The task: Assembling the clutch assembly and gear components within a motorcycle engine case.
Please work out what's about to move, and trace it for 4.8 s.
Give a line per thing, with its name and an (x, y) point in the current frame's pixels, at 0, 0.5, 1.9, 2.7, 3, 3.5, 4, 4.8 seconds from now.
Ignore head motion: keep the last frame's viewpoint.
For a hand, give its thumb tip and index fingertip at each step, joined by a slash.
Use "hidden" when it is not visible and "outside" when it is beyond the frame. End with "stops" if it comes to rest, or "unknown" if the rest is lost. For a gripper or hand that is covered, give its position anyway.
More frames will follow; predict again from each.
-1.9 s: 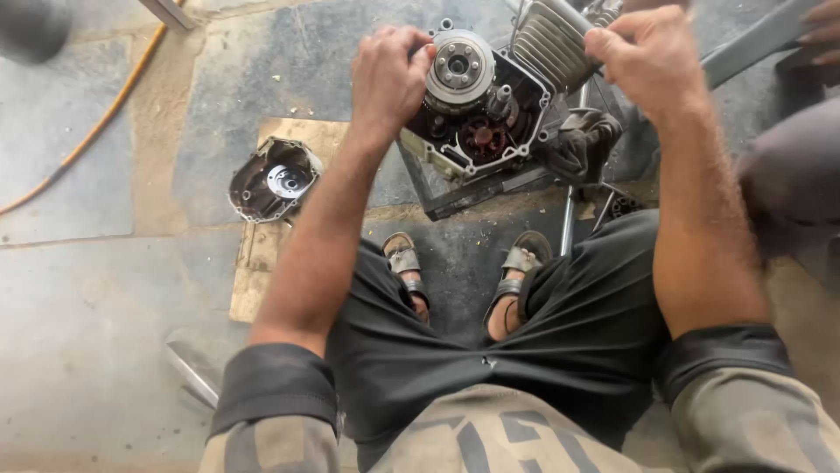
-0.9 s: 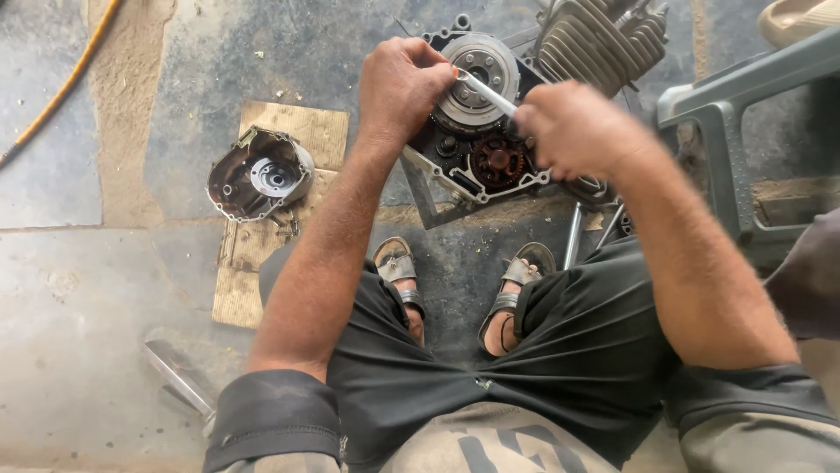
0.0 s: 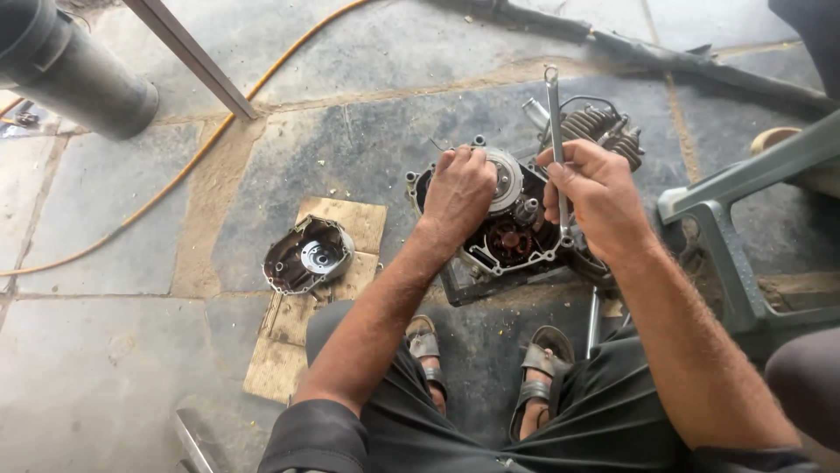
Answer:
silver combination wrench: (558, 155) (576, 166) (571, 168) (567, 165) (567, 160) (572, 170) (573, 181) (550, 187)
left hand: (479, 173)/(476, 176) (475, 184)/(479, 172) (499, 172)/(490, 172) (487, 169)/(479, 167) (484, 169)/(489, 164) (471, 169)/(470, 163) (476, 169)/(477, 157) (471, 170)/(467, 167)
right hand: (553, 167)/(540, 164) (579, 172)/(563, 171) (573, 172)/(561, 172) (567, 171)/(556, 172) (572, 172)/(561, 172) (573, 176)/(560, 177) (567, 182)/(556, 184) (558, 189)/(546, 192)

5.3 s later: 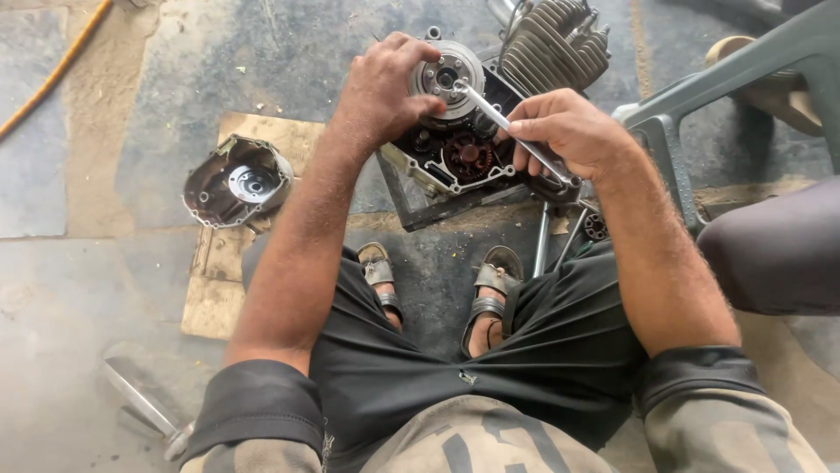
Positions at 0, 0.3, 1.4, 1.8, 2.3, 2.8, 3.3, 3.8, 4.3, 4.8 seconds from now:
silver combination wrench: (514, 131) (503, 147) (521, 149) (516, 136) (521, 148) (405, 152) (532, 136) (533, 132) (585, 85) (765, 65)
left hand: (446, 111)/(432, 61) (442, 126)/(433, 55) (469, 105)/(432, 51) (436, 67)/(422, 50) (468, 107)/(433, 48) (457, 101)/(423, 62) (455, 66)/(435, 52) (449, 76)/(440, 59) (464, 87)/(460, 94) (478, 92)/(480, 89)
right hand: (511, 128)/(503, 136) (503, 143)/(497, 159) (515, 145)/(513, 160) (515, 137)/(515, 156) (515, 143)/(518, 164) (401, 133)/(382, 139) (536, 131)/(527, 147) (536, 126)/(531, 143) (583, 82)/(573, 107) (781, 42)/(764, 52)

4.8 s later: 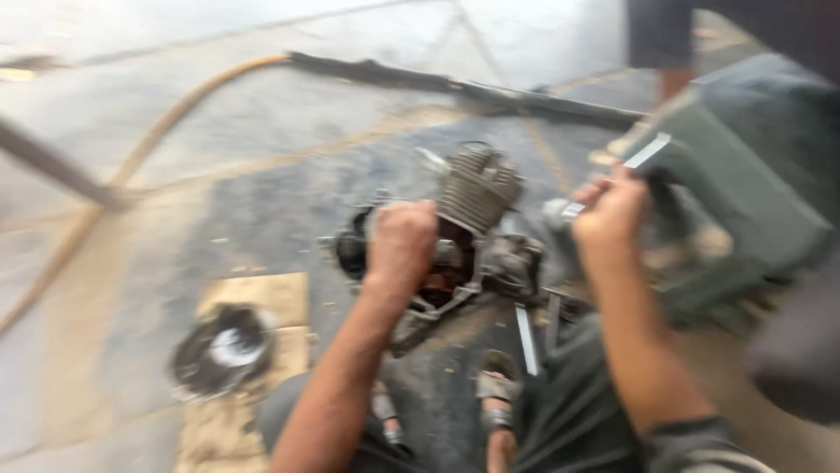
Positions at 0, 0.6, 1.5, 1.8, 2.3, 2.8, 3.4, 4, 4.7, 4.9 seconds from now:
silver combination wrench: (617, 175) (513, 132) (516, 153) (462, 153) (473, 168) (490, 172) (514, 178) (481, 177) (465, 202) (462, 208)
left hand: (421, 221)/(422, 219) (413, 216)/(419, 211) (383, 212)/(383, 210) (382, 212)/(375, 210) (382, 221)/(367, 219) (400, 213)/(393, 202) (394, 224)/(389, 220) (390, 232)/(396, 221) (386, 225)/(385, 224) (385, 221)/(385, 220)
right hand: (620, 160)/(612, 167) (535, 142)/(488, 140) (535, 170)/(480, 154) (462, 167)/(442, 154) (466, 180)/(469, 167) (483, 169)/(486, 181) (511, 162)/(512, 135) (483, 191)/(472, 181) (469, 211)/(459, 204) (466, 213)/(460, 212)

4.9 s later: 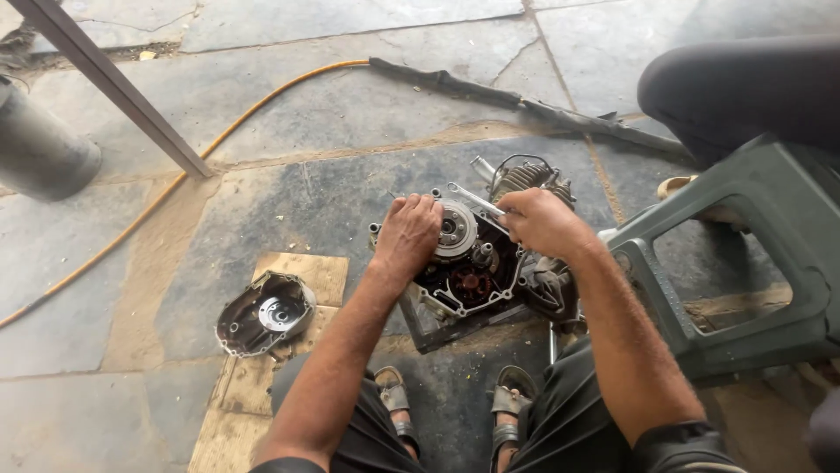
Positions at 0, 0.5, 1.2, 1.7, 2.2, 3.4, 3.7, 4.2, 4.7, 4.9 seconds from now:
silver combination wrench: (500, 213) (628, 137) (507, 214) (508, 220) hidden (518, 211) (510, 219) (517, 213) (524, 223) (512, 229)
left hand: (429, 219)/(429, 218) (440, 226)/(434, 218) (436, 238)/(430, 234) (442, 240)/(435, 235) (436, 244)/(435, 241) (430, 232)/(443, 212) (436, 236)/(443, 208) (454, 225)/(451, 217) (435, 238)/(421, 224) (422, 230)/(416, 223)
right hand: (503, 217)/(498, 217) (606, 138)/(594, 135) (509, 219)/(507, 219) (507, 226)/(502, 221) (520, 38)/(508, 59) (515, 215)/(515, 207) (507, 223)/(506, 217) (513, 207)/(505, 208) (522, 225)/(512, 213) (507, 226)/(501, 218)

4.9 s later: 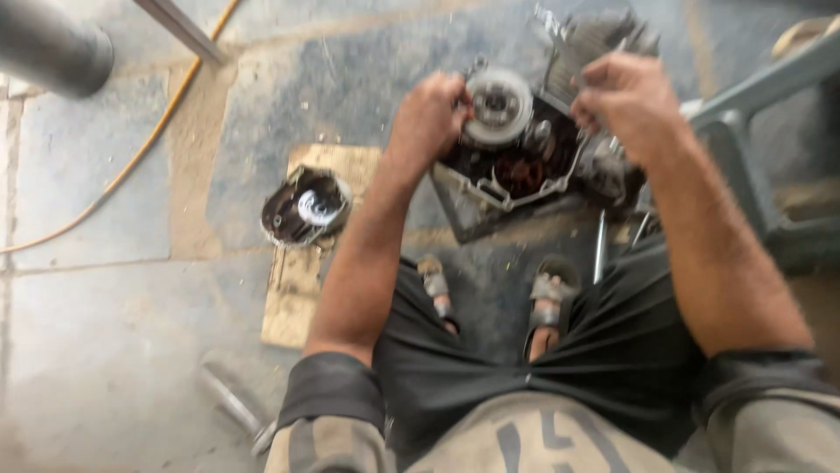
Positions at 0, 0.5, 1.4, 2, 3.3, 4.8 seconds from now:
silver combination wrench: (591, 99) (583, 115) (569, 145) (521, 157) (519, 157) (555, 119)
left hand: (471, 108)/(464, 98) (489, 113)/(484, 111) (505, 80)/(491, 78) (508, 70)/(508, 66) (486, 90)/(496, 89) (481, 87)/(479, 84)
right hand: (585, 95)/(577, 85) (584, 118)/(594, 121) (572, 160)/(567, 148) (517, 189)/(507, 184) (521, 179)/(513, 185) (559, 134)/(558, 144)

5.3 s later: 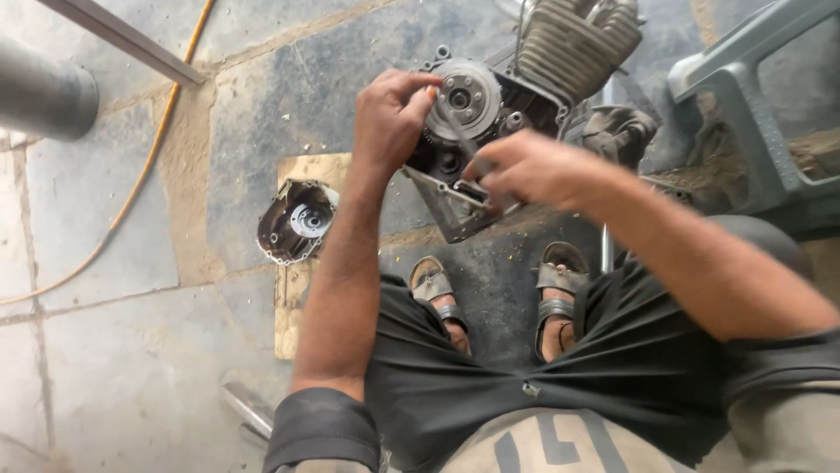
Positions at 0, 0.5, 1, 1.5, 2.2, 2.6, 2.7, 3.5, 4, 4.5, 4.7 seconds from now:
silver combination wrench: (470, 152) (535, 89) (524, 116) (501, 140) (543, 95) (552, 77) (549, 85) (456, 162) (554, 82) (528, 127) (525, 129)
left hand: (430, 88)/(436, 78) (443, 71)/(438, 74) (447, 77)/(437, 79) (468, 58)/(481, 52) (482, 91)/(481, 88) (444, 55)/(447, 52) (452, 64)/(449, 56) (455, 77)/(436, 74) (427, 99)/(428, 89) (452, 131)/(441, 90) (454, 138)/(441, 82)
right hand: (483, 179)/(472, 179) (548, 91)/(548, 93) (521, 132)/(527, 136) (500, 165)/(490, 159) (537, 92)/(555, 103) (541, 75)/(557, 83) (538, 83)/(555, 89) (454, 153)/(443, 159) (547, 79)/(552, 83) (523, 125)/(536, 132) (522, 132)/(529, 142)

